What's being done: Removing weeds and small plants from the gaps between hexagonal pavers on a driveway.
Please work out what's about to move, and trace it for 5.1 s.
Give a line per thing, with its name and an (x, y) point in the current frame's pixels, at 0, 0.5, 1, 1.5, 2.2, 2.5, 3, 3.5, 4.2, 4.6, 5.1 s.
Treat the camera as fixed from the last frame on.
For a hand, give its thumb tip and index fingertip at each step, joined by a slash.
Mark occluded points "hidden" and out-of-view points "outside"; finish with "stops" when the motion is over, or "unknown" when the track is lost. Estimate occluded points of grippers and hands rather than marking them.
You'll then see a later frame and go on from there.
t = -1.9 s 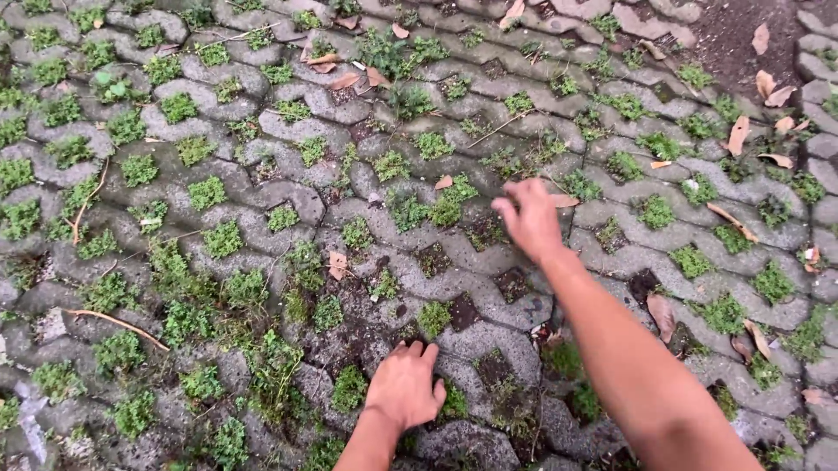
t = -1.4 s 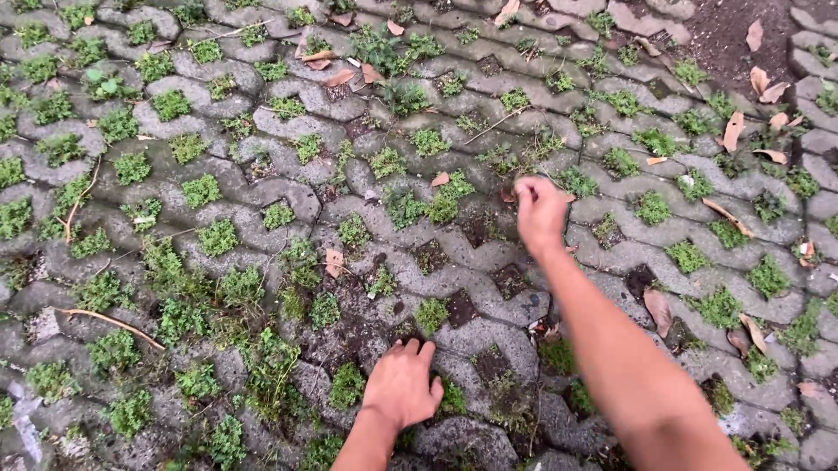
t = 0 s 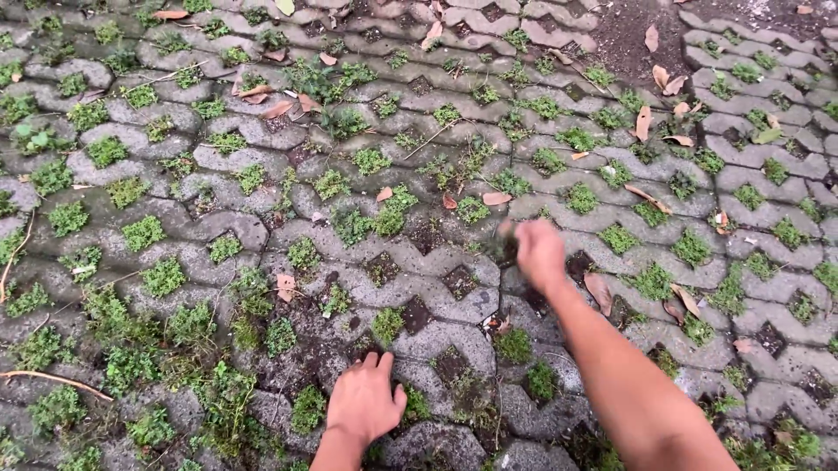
bright green weed clump: (389, 220) (389, 220) (389, 220) (389, 220) (441, 172) (483, 180) (461, 226) hidden hidden hidden hidden
small weed tuft with soil: (505, 238) (516, 245) (510, 221) hidden hidden hidden hidden hidden hidden hidden hidden
left hand: (397, 388)/(381, 371) (400, 383)/(386, 355) (396, 386)/(380, 369) (392, 400)/(376, 368) (396, 382)/(391, 361) (362, 311)/(365, 305) (334, 316)/(334, 319) (364, 354)/(358, 362) (361, 340)/(358, 348) (370, 338)/(366, 343) (366, 349)/(363, 356)
right hand: (523, 232)/(523, 233) (499, 261)/(508, 234) (529, 210)/(526, 209) (389, 246)/(402, 209) (456, 172)/(454, 163) (473, 182)/(498, 173) (456, 210)/(455, 210) (378, 246)/(369, 205) (369, 210)/(369, 215) (404, 167)/(399, 169) (400, 226)/(415, 196)

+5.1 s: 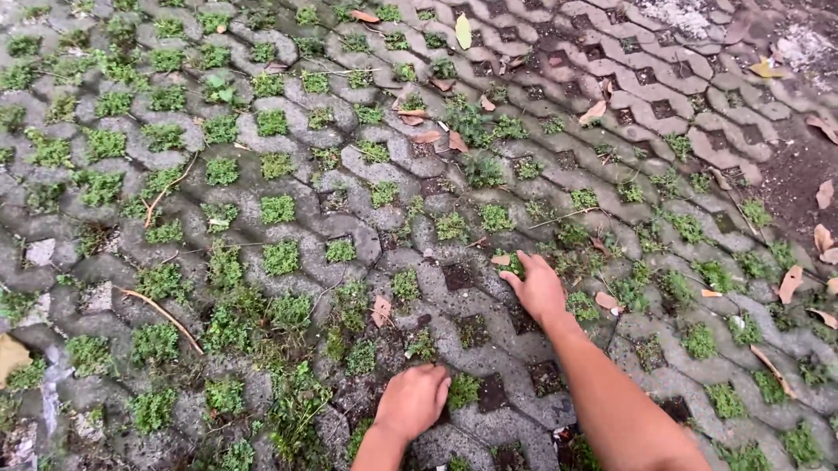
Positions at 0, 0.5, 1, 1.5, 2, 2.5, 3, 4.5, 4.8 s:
small green weed tuft: (513, 266) (555, 242) hidden hidden hidden hidden hidden hidden hidden
small leafy weed tuft: (405, 285) (405, 285) (405, 285) (405, 285) (414, 270) (426, 223) hidden hidden hidden
left hand: (445, 383)/(437, 388) (441, 384)/(435, 390) (444, 387)/(438, 390) (425, 303)/(417, 280) (399, 277)/(405, 277) (418, 256)/(417, 249) (462, 256)/(469, 240) (254, 256)/(269, 248) (266, 278)/(274, 274)
right hand: (503, 275)/(526, 253) (569, 231)/(568, 230) (516, 267)/(517, 262) (567, 231)/(593, 195) (547, 275)/(549, 262) (532, 276)/(532, 267) (532, 286)/(534, 281) (424, 244)/(426, 241) (400, 302)/(395, 294)

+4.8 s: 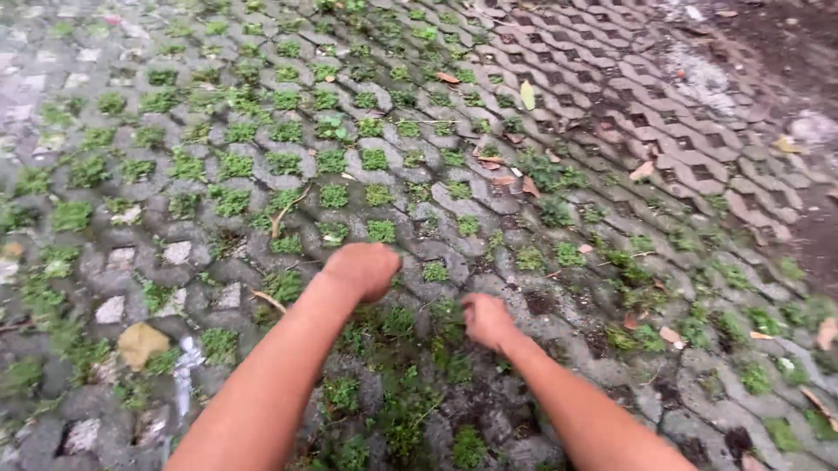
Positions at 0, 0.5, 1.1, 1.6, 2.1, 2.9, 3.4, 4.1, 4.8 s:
bunch of loose weeds: (397, 334) (367, 357) (373, 417) outside outside outside outside outside hidden
left hand: (379, 274)/(382, 273) (344, 351)/(349, 347) (337, 388)/(343, 375) (291, 386)/(291, 381) (328, 427)/(322, 392) (290, 426)/(288, 394) outside/(388, 440) (260, 451)/(260, 443) (362, 390)/(357, 374)
right hand: (473, 312)/(467, 305) (391, 408)/(377, 387) (405, 395)/(391, 391) outside (408, 374)/(399, 371) (369, 411)/(364, 394) (384, 399)/(377, 393) (411, 399)/(412, 388) (423, 368)/(421, 369)

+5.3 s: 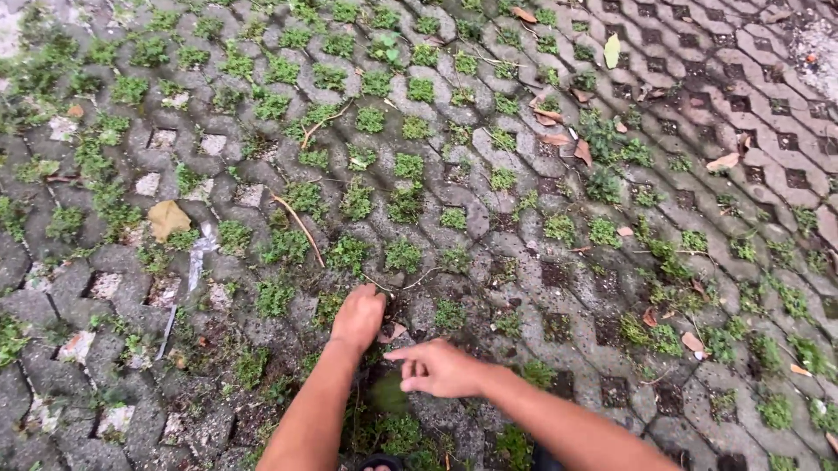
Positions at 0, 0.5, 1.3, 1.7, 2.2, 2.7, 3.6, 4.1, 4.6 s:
thin curved twig: (403, 288) (403, 288) (403, 288) (403, 288) (403, 288) (403, 288) (403, 288) (478, 240) hidden
sparse green weed tuft: (454, 259) (454, 259) (454, 259) (454, 259) (454, 259) (454, 259) (458, 264) (482, 242) (571, 230)
left hand: (374, 309)/(376, 308) (311, 306)/(293, 317) (397, 321)/(388, 320) (393, 291)/(389, 269) (389, 271)/(386, 249) (413, 269)/(407, 256) (394, 302)/(402, 297) (334, 266)/(338, 256) (371, 272)/(347, 239)
right hand: (410, 388)/(393, 369) (442, 339)/(451, 309) (538, 280)/(543, 270) (504, 333)/(508, 316) (591, 297)/(604, 273) (529, 298)/(526, 288) (455, 283)/(460, 251) (497, 243)/(499, 239) (563, 249)/(598, 233)

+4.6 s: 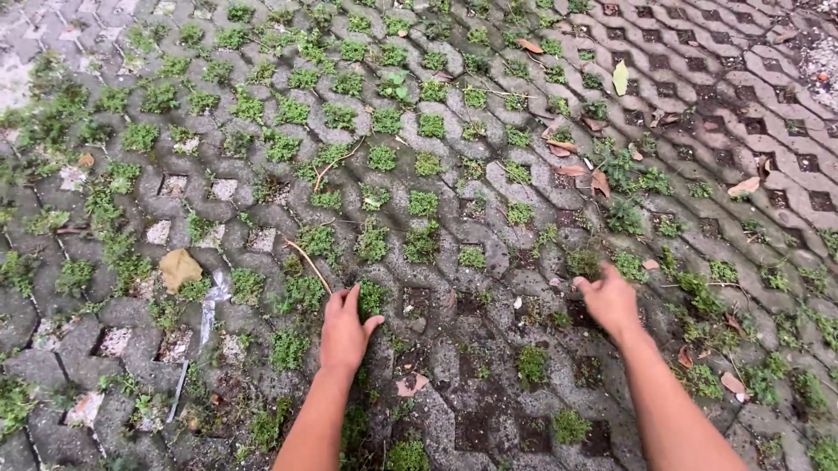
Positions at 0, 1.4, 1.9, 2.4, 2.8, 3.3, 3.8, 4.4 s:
left hand: (381, 318)/(354, 284) (375, 359)/(361, 339) (254, 371)/(245, 370) (239, 383)/(244, 362) (355, 364)/(349, 331) (293, 357)/(300, 332) (327, 371)/(332, 367) (309, 385)/(288, 337)
right hand: (577, 280)/(611, 261) (493, 306)/(491, 293) (493, 296)/(494, 284) (489, 307)/(488, 292) (431, 272)/(430, 268) (416, 247)/(417, 245) (412, 279)/(415, 275) (397, 305)/(398, 301)

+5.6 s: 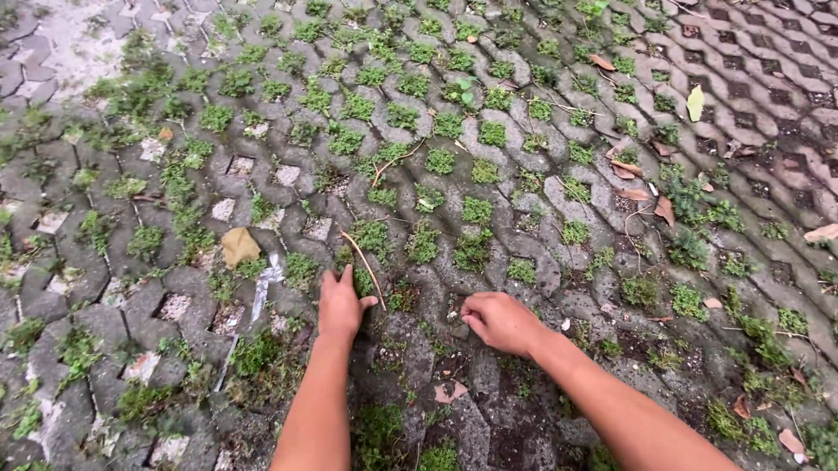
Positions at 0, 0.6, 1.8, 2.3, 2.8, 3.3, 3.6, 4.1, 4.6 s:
bushy green weed clump: (356, 279) (289, 298) hidden hidden hidden hidden hidden hidden hidden
left hand: (375, 302)/(347, 265) (267, 281)/(267, 272) (266, 258)/(268, 257) (369, 295)/(354, 258) (310, 294)/(313, 291) (416, 314)/(421, 285) (395, 298)/(398, 290) (292, 302)/(288, 303) (393, 309)/(391, 294)
right hand: (466, 321)/(469, 317) (478, 312)/(479, 309) (498, 327)/(500, 326) (496, 336)/(500, 333) (503, 328)/(505, 325) (495, 326)/(501, 328) (506, 330)/(512, 328) (502, 317)/(509, 316) (488, 311)/(490, 309)

